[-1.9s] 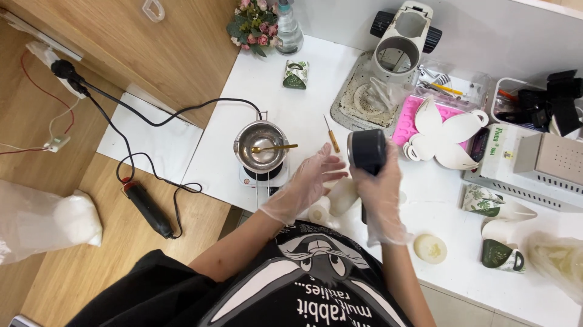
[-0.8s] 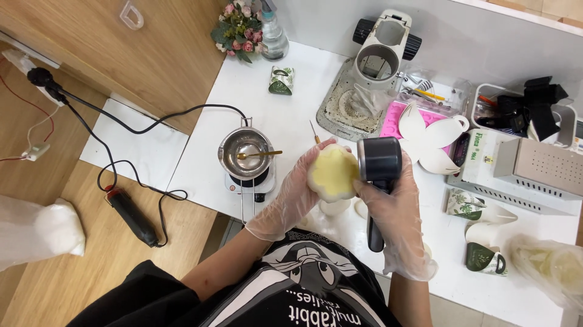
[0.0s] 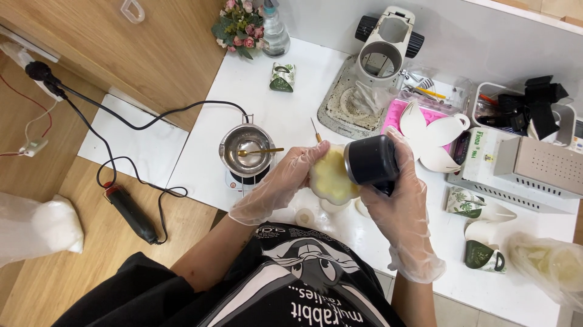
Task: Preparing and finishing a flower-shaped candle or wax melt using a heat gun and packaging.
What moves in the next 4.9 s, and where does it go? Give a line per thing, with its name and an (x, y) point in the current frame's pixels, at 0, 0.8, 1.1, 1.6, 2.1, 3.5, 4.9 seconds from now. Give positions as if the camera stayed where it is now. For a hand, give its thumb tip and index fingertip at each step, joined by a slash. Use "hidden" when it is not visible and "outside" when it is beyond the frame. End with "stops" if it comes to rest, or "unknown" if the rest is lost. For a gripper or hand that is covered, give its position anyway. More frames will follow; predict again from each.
flower-shaped mold with yellow wax: (333, 175) (328, 172) (330, 159) (333, 169) (330, 182) (323, 154) (290, 171)
black handheld fan: (373, 171) (370, 172) (367, 173) (375, 173) (368, 174) (360, 173) (320, 201)
left hand: (325, 144)/(340, 176) (322, 140)/(331, 150) (308, 132)/(336, 139) (321, 146)/(327, 157) (331, 153)/(340, 153) (310, 135)/(323, 130) (268, 144)/(294, 152)
right hand: (363, 187)/(390, 131) (354, 181)/(374, 159) (351, 181)/(374, 158) (362, 182)/(382, 155) (359, 186)/(378, 153) (344, 184)/(366, 155) (305, 208)/(327, 185)

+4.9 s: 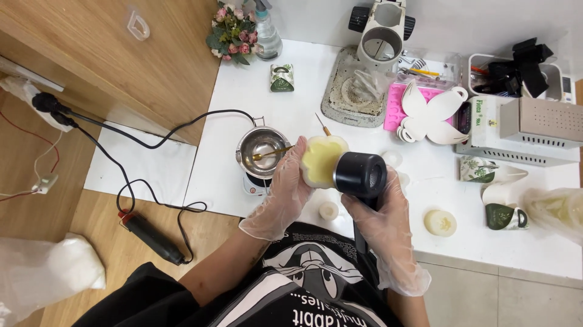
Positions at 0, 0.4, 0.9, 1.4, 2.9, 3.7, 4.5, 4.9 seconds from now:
flower-shaped mold with yellow wax: (323, 162) (311, 175) (309, 175) (315, 160) (314, 152) (313, 147) (314, 149) (312, 152)
black handheld fan: (360, 185) (344, 198) (346, 194) (356, 178) (348, 170) (342, 172) (345, 169) (346, 167)
left hand: (300, 138)/(322, 142) (298, 149)/(307, 153) (298, 143)/(315, 157) (306, 128)/(315, 135) (302, 129)/(312, 128) (298, 124)/(302, 129) (298, 118)/(311, 132) (304, 124)/(308, 136)
right hand: (347, 194)/(364, 168) (324, 202)/(345, 184) (327, 200)/(346, 179) (335, 185)/(356, 160) (330, 177)/(345, 154) (326, 180)/(342, 155) (329, 176)/(344, 152) (328, 173)/(344, 148)

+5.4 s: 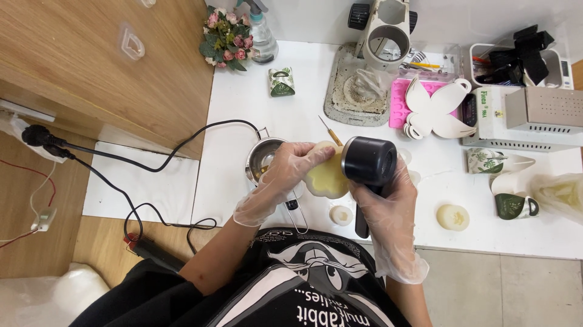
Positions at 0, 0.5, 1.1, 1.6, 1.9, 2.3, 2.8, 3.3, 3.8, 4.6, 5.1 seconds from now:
flower-shaped mold with yellow wax: (327, 171) (330, 161) (332, 166) (329, 171) (328, 174) (325, 165) (330, 162) (337, 163) stops
black handheld fan: (368, 174) (371, 174) (372, 176) (367, 175) (368, 173) (365, 176) (371, 171) (378, 172) (385, 171) stops
left hand: (326, 149)/(332, 145) (316, 138)/(326, 155) (327, 145)/(331, 156) (321, 141)/(324, 152) (326, 149)/(330, 164) (314, 140)/(324, 159) (313, 137)/(324, 157) (331, 157)/(334, 150) (326, 153)/(331, 152) stops
right hand: (350, 180)/(365, 153) (351, 181)/(368, 155) (356, 185)/(378, 150) (356, 179)/(372, 152) (357, 183)/(370, 153) (349, 182)/(367, 156) (351, 175)/(369, 153) (357, 175)/(378, 150) stops

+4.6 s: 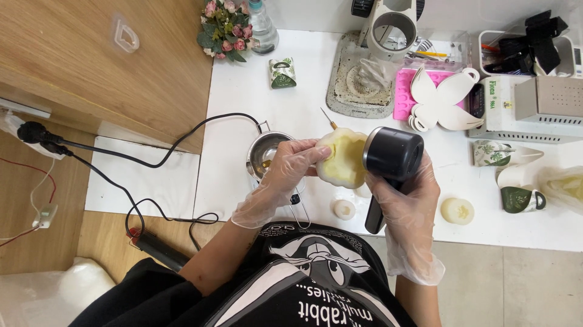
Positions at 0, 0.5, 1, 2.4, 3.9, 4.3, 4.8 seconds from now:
flower-shaped mold with yellow wax: (343, 158) (343, 159) (343, 160) (209, 232) outside (107, 290) (134, 253)
black handheld fan: (391, 166) (392, 166) (394, 166) (336, 119) (321, 142) stops
black heat gun with red nozzle: (159, 250) (159, 250) (159, 250) (159, 250) (143, 264) (152, 189) (193, 173)
left hand: (326, 148)/(333, 148) (326, 149)/(332, 146) (326, 151)/(332, 149) (183, 244)/(200, 233) outside (71, 324)/(90, 300) (94, 276)/(123, 254)
right hand: (366, 173)/(388, 145) (364, 175)/(386, 146) (366, 175)/(390, 145) (335, 128)/(340, 109) (171, 257)/(157, 249) (178, 217)/(145, 197) (204, 198)/(180, 167)

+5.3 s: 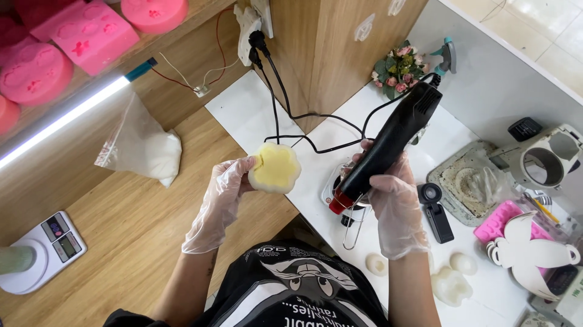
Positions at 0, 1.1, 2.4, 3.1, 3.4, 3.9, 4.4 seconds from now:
flower-shaped mold with yellow wax: (274, 168) (280, 168) (276, 168) (296, 183) (313, 192) (318, 189) (317, 188)
black heat gun with red nozzle: (387, 147) (401, 151) (387, 157) (438, 175) (427, 173) stops
left hand: (251, 157)/(266, 166) (254, 157)/(268, 168) (253, 158)/(266, 169) (281, 168)/(287, 172) (300, 175)/(305, 181) (309, 174)/(311, 176) (308, 172)/(310, 176)
right hand: (372, 179)/(378, 141) (364, 182)/(379, 148) (363, 176)/(374, 147) (513, 188)/(437, 162) (487, 199)/(422, 159) (486, 203)/(425, 160) (483, 201)/(422, 159)

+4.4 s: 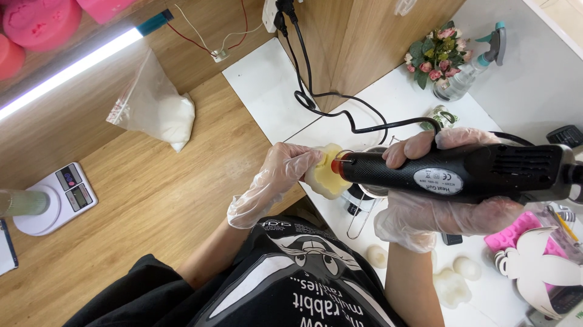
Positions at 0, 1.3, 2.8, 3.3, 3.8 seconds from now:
black heat gun with red nozzle: (453, 173) (454, 171) (473, 182) (467, 201) (450, 201)
left hand: (320, 153)/(322, 157) (318, 151)/(322, 156) (308, 144)/(325, 152) (306, 151)/(335, 159) (310, 146)/(340, 156)
right hand: (512, 214)/(449, 157) (521, 217)/(453, 155) outside/(507, 163) (556, 276)/(489, 184) (538, 273)/(465, 186)

